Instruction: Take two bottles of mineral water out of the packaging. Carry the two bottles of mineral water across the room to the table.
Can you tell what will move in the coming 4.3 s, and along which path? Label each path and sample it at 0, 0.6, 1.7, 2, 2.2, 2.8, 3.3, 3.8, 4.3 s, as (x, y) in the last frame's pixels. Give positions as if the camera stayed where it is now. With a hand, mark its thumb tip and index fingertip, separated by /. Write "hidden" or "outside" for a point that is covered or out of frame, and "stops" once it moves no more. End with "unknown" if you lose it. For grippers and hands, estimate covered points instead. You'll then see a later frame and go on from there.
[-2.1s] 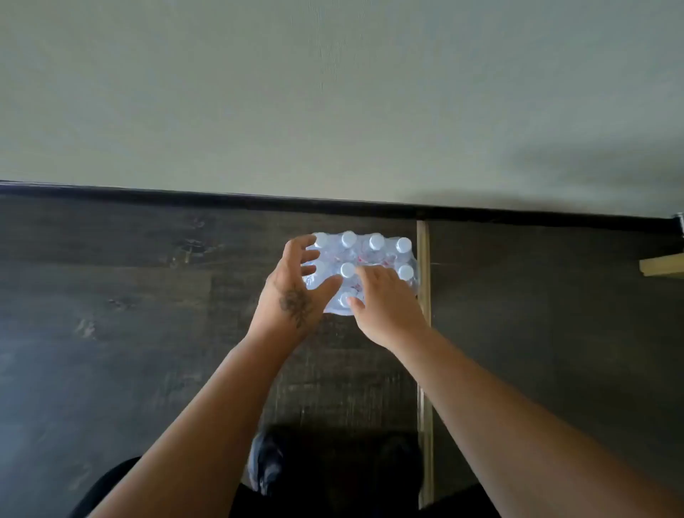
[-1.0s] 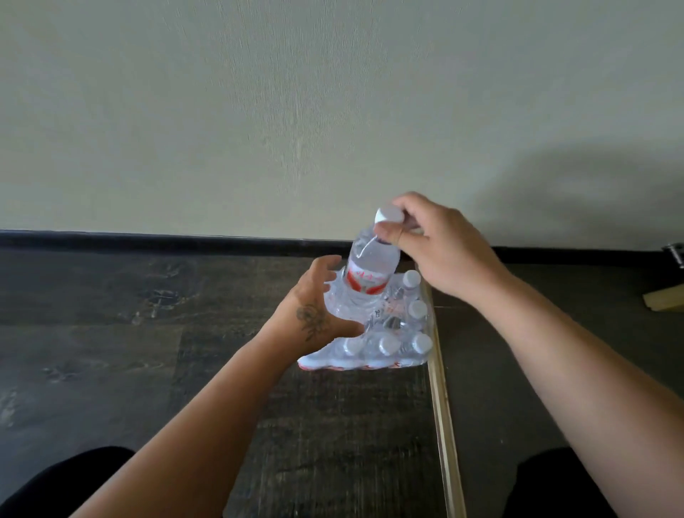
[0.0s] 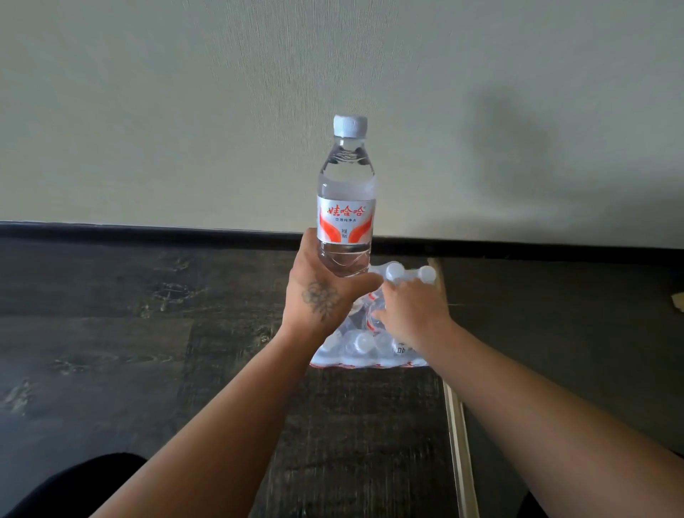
clear water bottle with white cap and red-white label: (345, 219) (359, 223) (361, 227) (350, 228) (347, 229) (340, 237) (344, 190) hidden hidden
clear water bottle with white cap and red-white label: hidden (394, 300) (416, 287) (411, 286) (405, 279) (404, 268) (483, 222) hidden hidden
left hand: (377, 279)/(345, 242) (382, 289)/(356, 247) (375, 296)/(359, 248) (365, 296)/(348, 247) (364, 296)/(348, 249) (359, 297)/(343, 260) (414, 285)/(360, 238) unknown
right hand: (374, 302)/(387, 291) (386, 279)/(407, 277) (391, 235)/(430, 246) (384, 246)/(386, 250) (380, 303)/(388, 257) (378, 299)/(398, 263) (445, 276)/(458, 226) unknown

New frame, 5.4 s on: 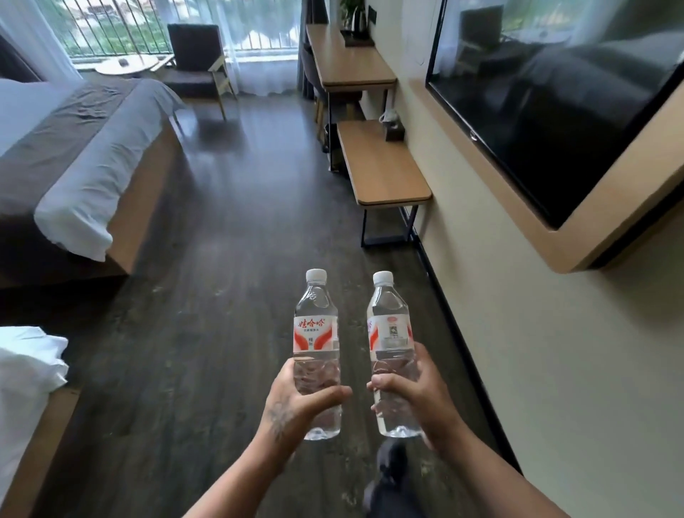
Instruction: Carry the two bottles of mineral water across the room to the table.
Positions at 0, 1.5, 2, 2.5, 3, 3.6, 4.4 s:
clear water bottle with white cap and red-white label: (316, 355) (264, 63) (260, 38) (250, 18) (255, 7) outside outside
clear water bottle with white cap and red-white label: (392, 355) (290, 69) (282, 38) (270, 21) (272, 8) outside outside
left hand: (348, 396)/(322, 366) (273, 66)/(266, 72) (268, 41)/(263, 45) (256, 20)/(252, 25) (260, 7)/(257, 13) outside/(264, 0) outside
right hand: (374, 384)/(387, 346) (282, 72)/(291, 72) (276, 40)/(282, 42) (263, 24)/(270, 24) (266, 8)/(272, 11) (270, 2)/outside outside

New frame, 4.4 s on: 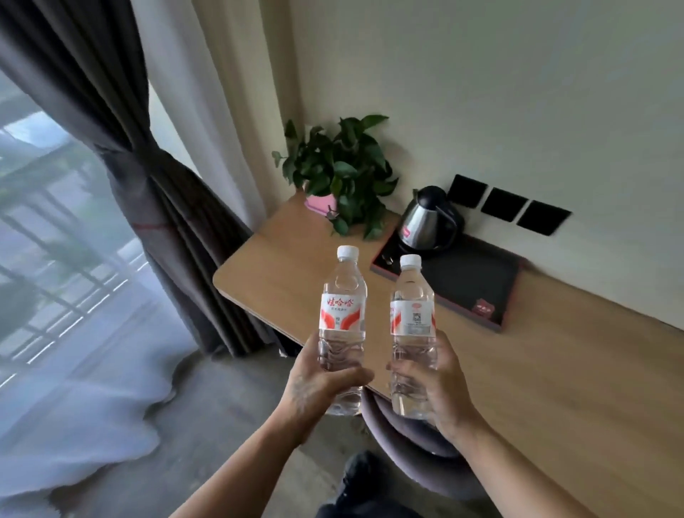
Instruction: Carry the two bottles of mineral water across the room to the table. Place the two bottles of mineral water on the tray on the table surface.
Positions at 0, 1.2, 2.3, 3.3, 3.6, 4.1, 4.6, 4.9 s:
clear water bottle with white cap and red-white label: (343, 330) (450, 242) (512, 222) (495, 239) (496, 237) (511, 221) (501, 229) (500, 229)
clear water bottle with white cap and red-white label: (413, 335) (490, 270) (539, 235) (521, 250) (522, 248) (526, 234) stops
left hand: (370, 381)/(350, 347) (453, 251)/(451, 254) (509, 242)/(506, 219) (497, 254)/(490, 234) (499, 254)/(490, 232) (519, 209)/(521, 197) (513, 210)/(517, 204) (508, 211)/(513, 204)
right hand: (391, 368)/(404, 334) (471, 265)/(486, 272) (519, 248)/(542, 232) (506, 264)/(526, 245) (505, 265)/(526, 245) (542, 217)/(549, 221) (536, 219)/(548, 214) (540, 222)/(540, 212)

